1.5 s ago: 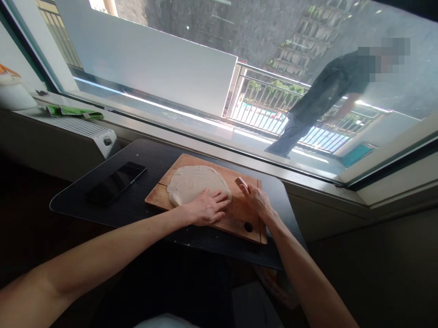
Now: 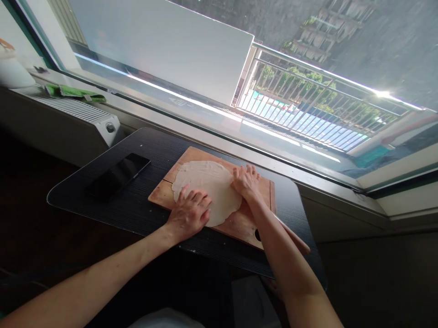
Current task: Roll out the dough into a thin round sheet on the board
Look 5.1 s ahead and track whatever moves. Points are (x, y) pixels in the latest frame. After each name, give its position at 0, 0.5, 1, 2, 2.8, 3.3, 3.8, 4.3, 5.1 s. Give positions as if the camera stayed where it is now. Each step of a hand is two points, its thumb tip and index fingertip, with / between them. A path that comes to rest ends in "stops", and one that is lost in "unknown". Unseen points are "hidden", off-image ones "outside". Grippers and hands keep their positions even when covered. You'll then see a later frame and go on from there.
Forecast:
wooden rolling pin: (270, 215) (270, 211) (265, 204) (259, 199) (257, 200) (257, 201) (251, 191) (252, 186) (249, 198)
right hand: (235, 171)/(239, 170) (237, 165)/(240, 162) (237, 176)/(239, 184) (234, 163)/(235, 162) (227, 162)/(232, 162) (232, 161)/(236, 165) (229, 176)/(232, 180) (223, 158)/(225, 158) (214, 178)/(217, 170)

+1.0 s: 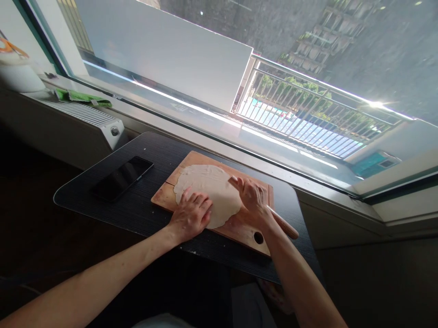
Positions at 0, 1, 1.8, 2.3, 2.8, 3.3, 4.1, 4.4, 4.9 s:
wooden rolling pin: (264, 207) (257, 201) (256, 202) (256, 203) (250, 193) (251, 189) (248, 200) (250, 188) (251, 189)
right hand: (237, 179)/(238, 186) (233, 167)/(235, 165) (227, 166)/(231, 166) (232, 164)/(235, 169) (228, 178)/(232, 183) (223, 162)/(225, 161) (214, 181)/(217, 173) (222, 160)/(226, 160) (221, 161)/(227, 159)

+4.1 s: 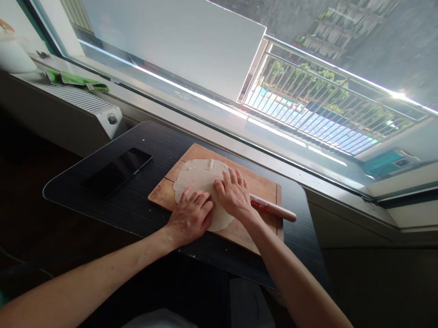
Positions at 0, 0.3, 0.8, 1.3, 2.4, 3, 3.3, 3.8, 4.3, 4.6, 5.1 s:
wooden rolling pin: (255, 200) (257, 186) (257, 187) (258, 191) (252, 193) (254, 193) stops
left hand: (211, 210)/(215, 205) (211, 210)/(214, 205) (212, 209)/(214, 204) (211, 210)/(215, 204) (169, 186)/(174, 181) (140, 166)/(127, 155) (135, 166)/(116, 149) (124, 168)/(115, 151) (138, 168)/(125, 146) (101, 169)/(98, 151) (107, 168)/(120, 153)
right hand: (218, 178)/(222, 169) (228, 155)/(232, 154) stops

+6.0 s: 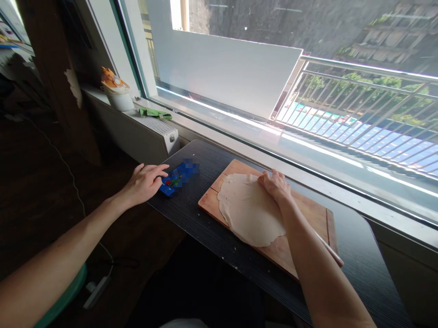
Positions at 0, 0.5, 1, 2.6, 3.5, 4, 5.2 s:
wooden rolling pin: (299, 220) (298, 220) (298, 220) (298, 220) (292, 220) hidden (290, 206)
left hand: (160, 177)/(169, 167) (163, 178)/(171, 170) (170, 185)/(180, 176) (169, 188)/(180, 177) (226, 208)/(234, 205) (249, 226)/(254, 215) (247, 226)/(253, 215)

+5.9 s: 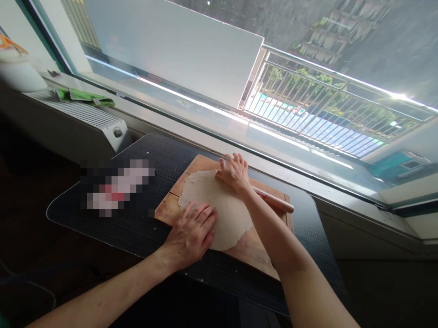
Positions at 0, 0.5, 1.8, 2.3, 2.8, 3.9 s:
wooden rolling pin: (255, 191) (255, 192) (249, 196) (255, 191) (264, 231) (264, 223)
right hand: (222, 161)/(226, 157) (219, 160)/(224, 155) (209, 160)/(217, 153) (234, 170)/(238, 174) (239, 194)/(242, 196) (234, 181)/(236, 176)

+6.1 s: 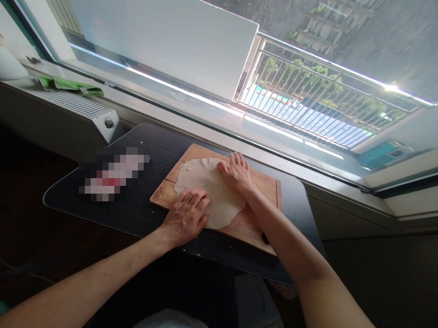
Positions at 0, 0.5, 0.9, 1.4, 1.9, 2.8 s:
wooden rolling pin: (250, 199) (253, 194) (253, 196) (251, 195) (260, 203) (260, 211)
left hand: (207, 211)/(210, 201) (207, 211)/(210, 201) (207, 211)/(210, 201) (206, 210)/(210, 200) (200, 204)/(205, 201) (199, 204)/(204, 202)
right hand: (222, 160)/(229, 154) (228, 158)/(234, 154) (228, 158)/(234, 154) (242, 188)/(242, 188) (238, 177)/(235, 172) (228, 187)/(231, 175)

